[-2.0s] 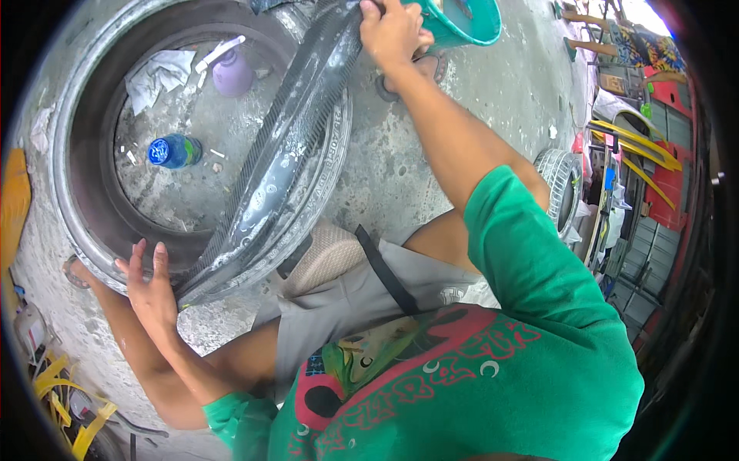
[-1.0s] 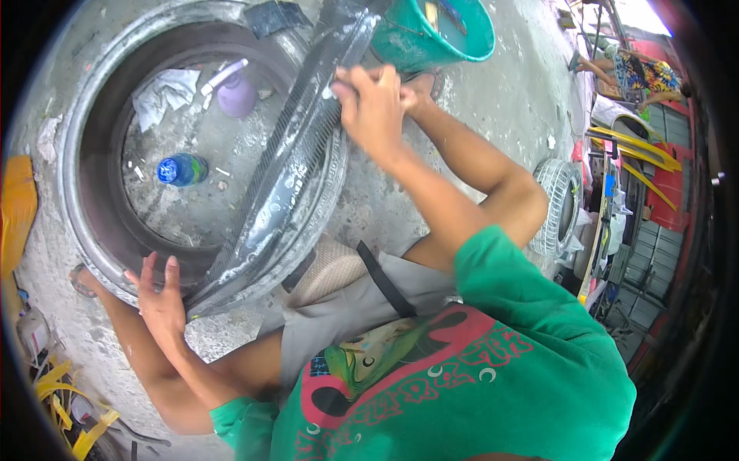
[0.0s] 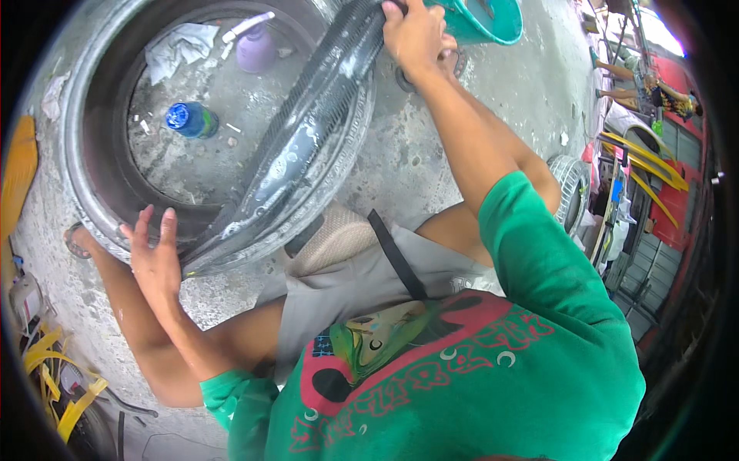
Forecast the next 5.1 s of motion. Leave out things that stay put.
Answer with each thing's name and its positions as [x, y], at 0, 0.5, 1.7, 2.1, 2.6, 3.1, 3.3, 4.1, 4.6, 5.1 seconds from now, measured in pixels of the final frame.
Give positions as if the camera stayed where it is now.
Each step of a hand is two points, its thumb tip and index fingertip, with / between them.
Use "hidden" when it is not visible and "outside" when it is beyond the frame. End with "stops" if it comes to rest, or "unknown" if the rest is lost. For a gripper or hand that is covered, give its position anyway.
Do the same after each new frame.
small black sanding block: [402, 7] [392, 25] [389, 20] [396, 9] hidden hidden hidden outside [405, 7] [380, 24]
left hand: [171, 210]/[150, 206] [174, 211]/[153, 208] [174, 215]/[154, 209] [175, 214]/[155, 210] [170, 210]/[151, 205] [142, 255]/[129, 250] [159, 216]/[143, 204] [172, 213]/[156, 208] [169, 210]/[155, 204] [167, 221]/[155, 217]
right hand: [389, 15]/[395, 7] [374, 32]/[379, 22] [379, 22]/[383, 15] [386, 14]/[392, 6] outside [379, 16]/[382, 7] outside [398, 1]/outside [398, 8]/[404, 2] [370, 23]/[380, 14]

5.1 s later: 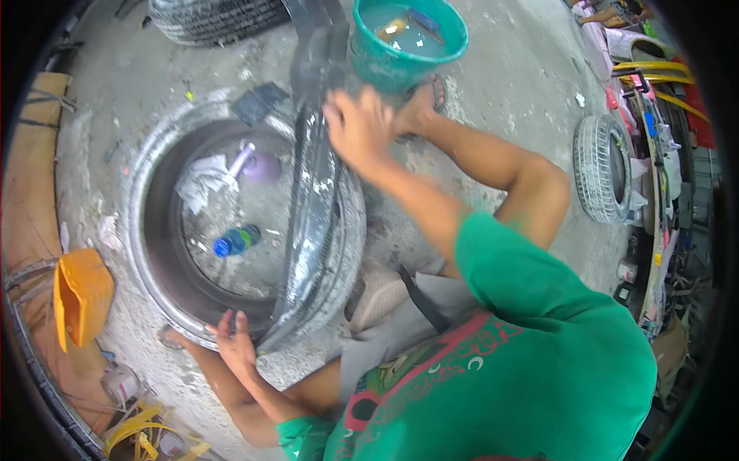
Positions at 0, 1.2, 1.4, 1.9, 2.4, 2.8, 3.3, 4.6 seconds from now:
small black sanding block: [336, 111] [339, 88] [343, 88] [340, 63] [349, 107] [369, 71] [370, 56] [364, 82]
right hand: [327, 114]/[331, 101] [334, 93]/[332, 79] [339, 94]/[338, 85] [344, 77]/[346, 68] [348, 113]/[348, 98] [365, 77]/[355, 63] [351, 65]/[359, 58] [350, 88]/[356, 80]

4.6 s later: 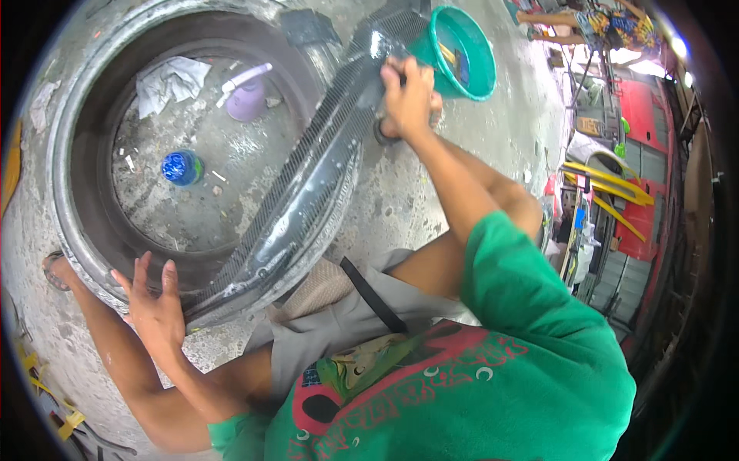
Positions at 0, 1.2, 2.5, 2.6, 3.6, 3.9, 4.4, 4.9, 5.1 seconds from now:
small black sanding block: [400, 75] [355, 141] [303, 172] [327, 150] [290, 173] [280, 180] [327, 102] [371, 44] [356, 93]
left hand: [168, 264]/[146, 258] [167, 264]/[144, 254] [159, 264]/[143, 258] [158, 260]/[142, 254] [163, 259]/[130, 245] [164, 262]/[136, 248] [156, 269]/[135, 257] unknown
right hand: [384, 73]/[392, 70] [354, 153]/[344, 140] [320, 183]/[308, 185] [331, 171]/[320, 172] [331, 145]/[323, 138] [295, 188]/[286, 194] [330, 112]/[323, 104] [352, 59]/[355, 51] [348, 91]/[352, 81]

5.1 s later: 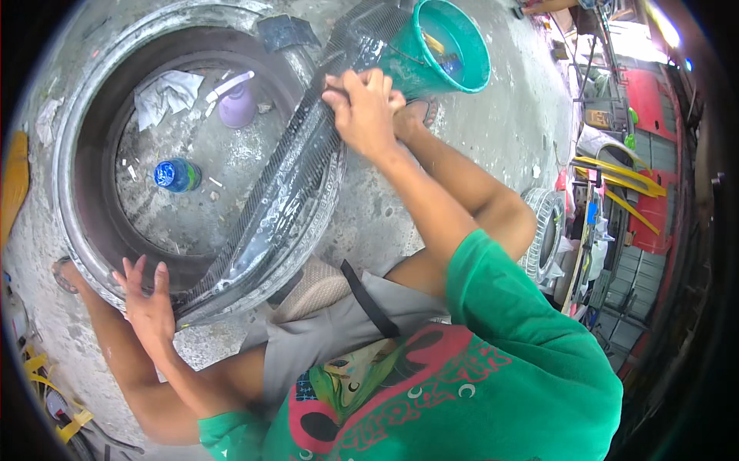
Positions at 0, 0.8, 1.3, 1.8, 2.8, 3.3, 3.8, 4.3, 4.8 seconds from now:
small black sanding block: [337, 90] [355, 47] [354, 32] [356, 57] [325, 20] [372, 40] [329, 20] [347, 23] [372, 38]
left hand: [157, 268]/[136, 260] [158, 271]/[140, 263] [155, 275]/[135, 265] [158, 271]/[139, 263] [154, 293]/[139, 283] [150, 298]/[140, 286] [143, 306]/[137, 297] stops
right hand: [328, 88]/[332, 78] [344, 50]/[350, 41] [340, 40]/[347, 31] [345, 57]/[352, 47] [326, 42]/[312, 29] [363, 52]/[351, 35] [342, 45]/[325, 27] [353, 41]/[341, 32] [361, 47]/[354, 39]

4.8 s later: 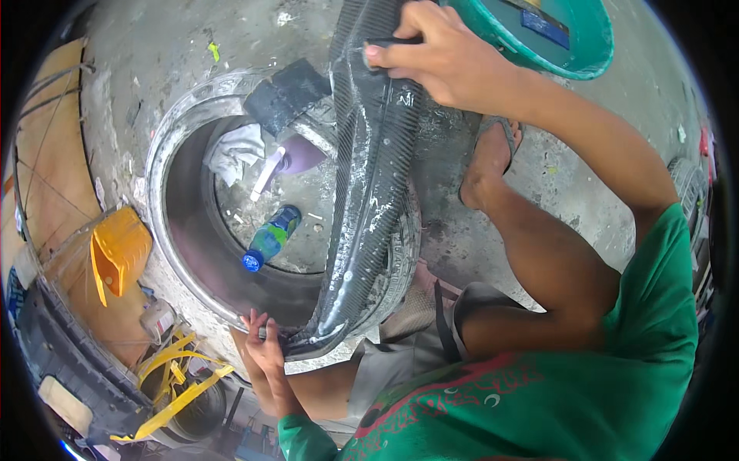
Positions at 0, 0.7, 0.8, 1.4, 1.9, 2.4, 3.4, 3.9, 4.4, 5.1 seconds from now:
small black sanding block: [394, 45] [367, 86] [345, 69] [363, 62] [362, 37] [294, 47] [341, 30] [321, 44] [377, 51] [349, 50]
right hand: [385, 68]/[365, 63] [371, 103]/[341, 97] [354, 98]/[323, 97] [393, 79]/[363, 81] [380, 71]/[361, 62] [333, 70]/[309, 62] [367, 66]/[346, 58] [345, 66]/[329, 64] [387, 70]/[360, 62] [365, 82]/[335, 71]

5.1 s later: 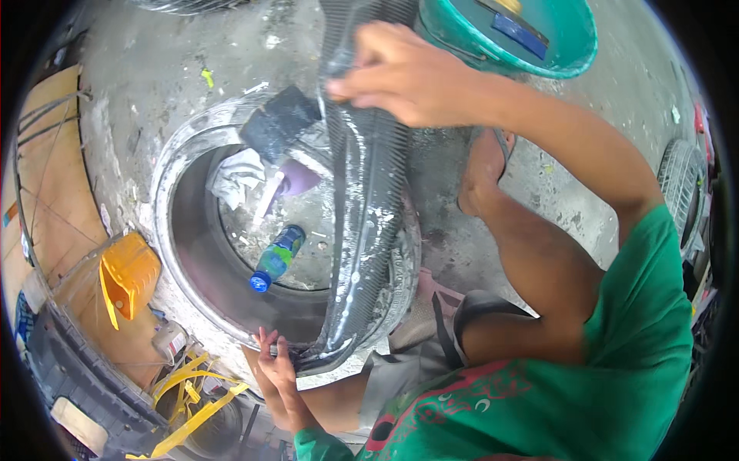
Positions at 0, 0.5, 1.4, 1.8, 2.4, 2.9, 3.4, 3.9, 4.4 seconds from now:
small black sanding block: [346, 73] [365, 69] [307, 66] [319, 74] [348, 138] [335, 259] [344, 295] [343, 285] [372, 286]
right hand: [364, 103]/[334, 94] [371, 98]/[341, 86] [343, 92]/[311, 87] [349, 104]/[313, 101] [361, 180]/[343, 178] [355, 249]/[343, 239] [361, 289]/[351, 303] [367, 285]/[349, 300] [389, 277]/[368, 298]

